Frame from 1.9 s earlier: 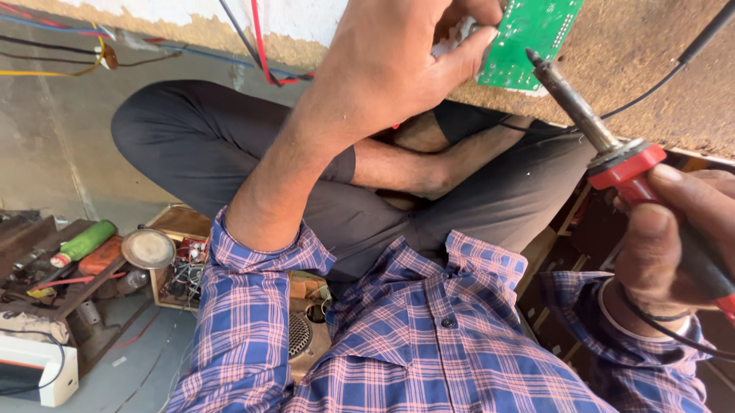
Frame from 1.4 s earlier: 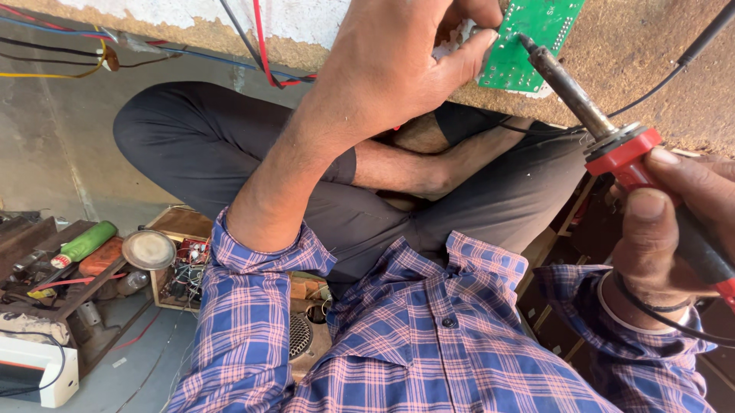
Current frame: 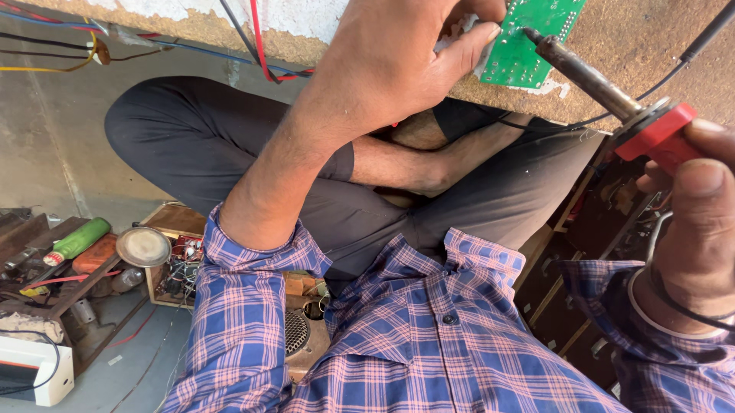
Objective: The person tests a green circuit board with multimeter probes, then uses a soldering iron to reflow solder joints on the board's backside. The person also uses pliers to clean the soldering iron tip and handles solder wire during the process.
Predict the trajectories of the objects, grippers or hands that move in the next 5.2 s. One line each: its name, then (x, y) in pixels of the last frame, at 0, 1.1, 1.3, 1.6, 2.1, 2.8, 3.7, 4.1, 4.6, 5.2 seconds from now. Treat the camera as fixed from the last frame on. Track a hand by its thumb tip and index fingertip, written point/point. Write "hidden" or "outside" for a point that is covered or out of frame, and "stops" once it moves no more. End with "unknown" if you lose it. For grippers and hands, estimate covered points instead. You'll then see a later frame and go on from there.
green circuit board: (531, 37) (523, 33) (517, 35) (520, 36) (535, 18) (534, 22) stops
red and black soldering iron: (657, 133) (696, 64) (691, 65) (691, 74) (711, 123) (626, 142) (618, 132) (619, 129) (640, 114) (635, 112)
left hand: (487, 35)/(487, 14) (480, 28)/(473, 17) (476, 35)/(472, 18) (476, 39)/(470, 23) (493, 38)/(486, 9) (483, 37)/outside (479, 43)/outside (478, 40)/outside (486, 46)/outside (476, 43)/outside
right hand: (695, 189)/(686, 156) (689, 27)/(656, 48) (669, 34)/(643, 45) (663, 77)/(643, 80) (676, 170)/(695, 129) (630, 173)/(656, 140) (623, 166)/(648, 139) (630, 166)/(658, 138) (663, 150)/(679, 121) (653, 153)/(676, 120)

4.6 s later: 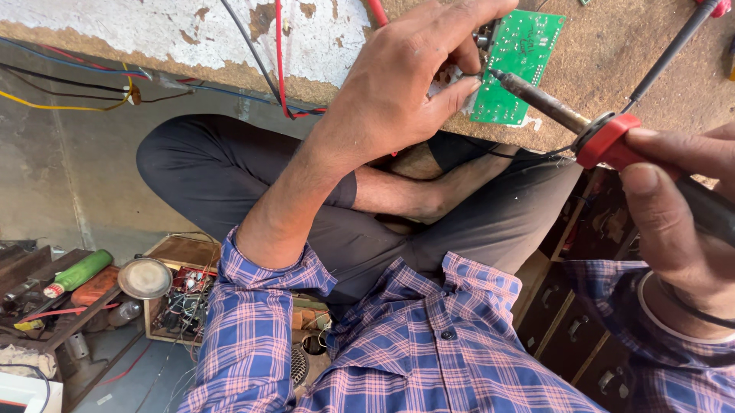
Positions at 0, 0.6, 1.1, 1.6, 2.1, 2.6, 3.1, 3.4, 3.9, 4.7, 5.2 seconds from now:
red and black soldering iron: (609, 141) (603, 139) (596, 143) outside outside (726, 127) (613, 139) (609, 137) (616, 130) (633, 104) (632, 94)
left hand: (472, 84)/(502, 8) (463, 82)/(498, 7) (461, 80)/(496, 6) (462, 82)/outside (460, 86)/(499, 2) (458, 98)/(501, 6) (468, 100)/outside (474, 102)/(505, 13) stops
right hand: (630, 172)/(643, 148) (620, 175)/(639, 147) (604, 173)/(621, 139) outside outside outside (622, 175)/(652, 153) (611, 175)/(640, 148) (633, 173)/(645, 154) (666, 139)/(663, 119) (669, 127)/(663, 104)

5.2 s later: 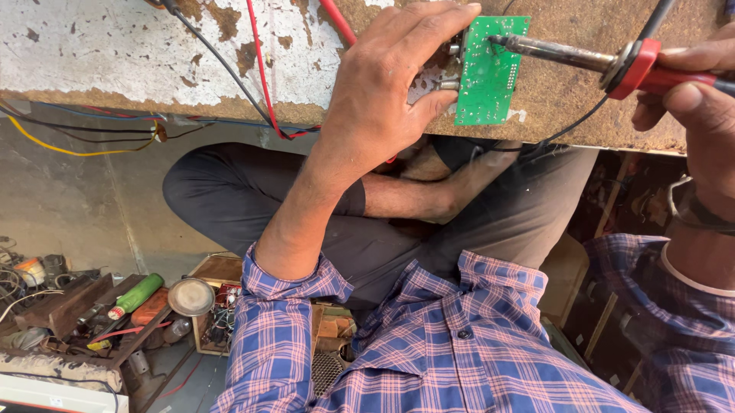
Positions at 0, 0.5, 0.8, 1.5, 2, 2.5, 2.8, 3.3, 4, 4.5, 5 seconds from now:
green circuit board: (490, 71) (491, 72) (491, 68) (495, 66) (495, 70) (499, 70) (498, 70) (489, 71) (485, 81) (477, 85) (375, 64)
red and black soldering iron: (635, 70) (614, 95) (637, 99) (628, 119) (622, 114) (642, 92) (640, 92) (602, 114) (595, 133) (608, 128) (585, 112)
left hand: (458, 99)/(472, 13) (455, 96)/(466, 16) (459, 98)/(465, 15) (460, 97)/(470, 19) (462, 100)/(471, 18) (465, 101)/(473, 20) (467, 98)/(474, 21) (459, 98)/(468, 15) (451, 111)/(473, 1) (454, 140)/(471, 18) (377, 105)/(375, 23)
right hand: (678, 101)/(672, 77) (630, 132)/(639, 90) (641, 148)/(667, 121) (635, 157)/(660, 134) (644, 147)/(659, 127) (689, 118)/(675, 108) (683, 122)/(672, 109) (612, 155)/(631, 127) (594, 168)/(623, 133) (588, 172)/(618, 126) (567, 159)/(582, 132)

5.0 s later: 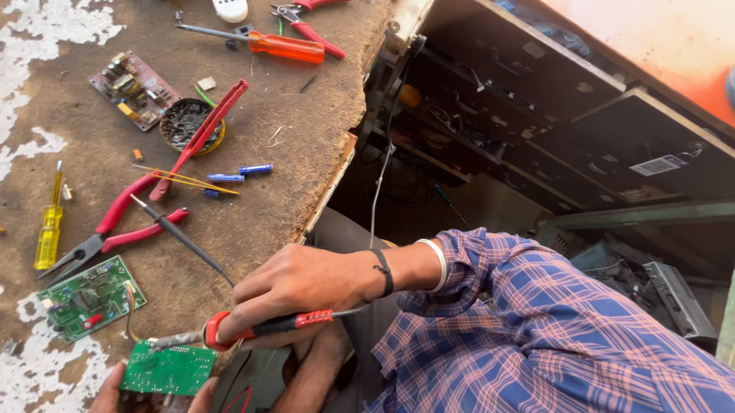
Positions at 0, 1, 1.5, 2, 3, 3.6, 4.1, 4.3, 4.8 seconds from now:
green circuit board: (169, 369) (159, 383) (129, 375) (121, 378) (122, 379) (121, 385) (117, 377) (120, 378) (122, 382)
red and black soldering iron: (219, 332) (219, 351) (220, 330) (220, 328) (230, 312) (228, 298) (247, 124) (224, 114) (201, 123)
left hand: (204, 379)/(137, 358) (212, 381)/(109, 394) (185, 367)/(74, 396) (184, 369)/(69, 409) (189, 367)/(68, 412) (187, 374)/outside (176, 376)/(54, 393) (176, 377)/(56, 390) (175, 384)/(56, 391)
right hand: (254, 347)/(232, 340) (258, 360)/(225, 356) (241, 337)/(220, 317) (241, 339)/(225, 313) (249, 325)/(241, 297) (245, 304)/(239, 277) (271, 143)/(265, 119) (247, 122)/(236, 107) (212, 130)/(206, 112)

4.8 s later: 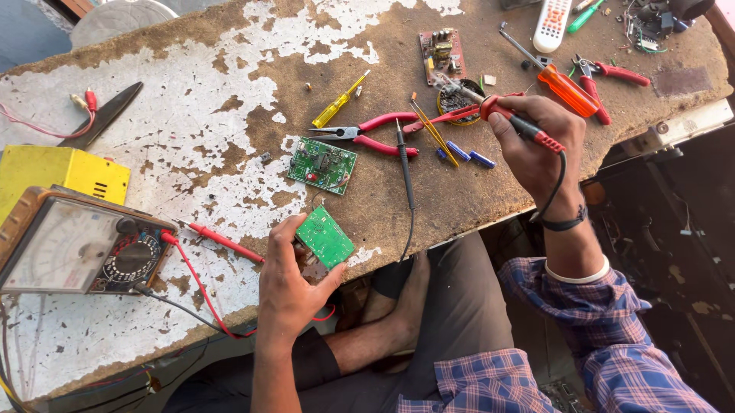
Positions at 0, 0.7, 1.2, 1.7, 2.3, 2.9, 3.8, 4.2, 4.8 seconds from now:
green circuit board: (325, 237) (323, 231) (321, 221) (326, 226) (313, 230) (317, 219) (305, 217) (306, 218) (312, 217)
red and black soldering iron: (490, 108) (425, 172) (433, 175) (430, 181) (410, 184) (418, 182) (380, 221) (388, 218) (381, 214)
left hand: (343, 264)/(300, 214) (340, 261)/(299, 209) (337, 251)/(300, 205) (343, 256)/(300, 197) (331, 262)/(283, 203) (336, 248)/(291, 199) (330, 245)/(280, 208) (332, 246)/(281, 208) (335, 247)/(288, 207)
right hand: (495, 116)/(500, 103) (433, 188)/(438, 168) (437, 189)/(445, 170) (437, 196)/(444, 178) (415, 203)/(424, 183) (427, 197)/(430, 183) (388, 238)/(395, 217) (399, 234)/(402, 211) (390, 227)/(392, 210)

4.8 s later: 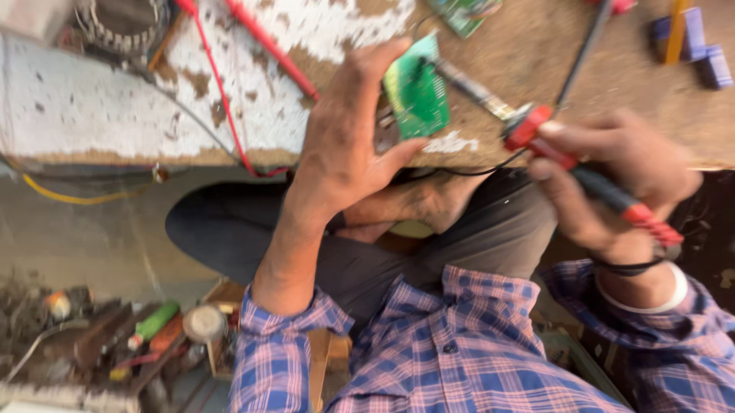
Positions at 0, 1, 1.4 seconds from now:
green circuit board: (417, 88) (418, 108) (415, 108)
red and black soldering iron: (528, 127) (507, 168) (506, 170)
left hand: (423, 144)/(394, 57) (414, 149)/(425, 60) (416, 148)/(420, 57)
right hand: (533, 153)/(552, 129) (504, 202)/(531, 176) (504, 205)/(528, 177)

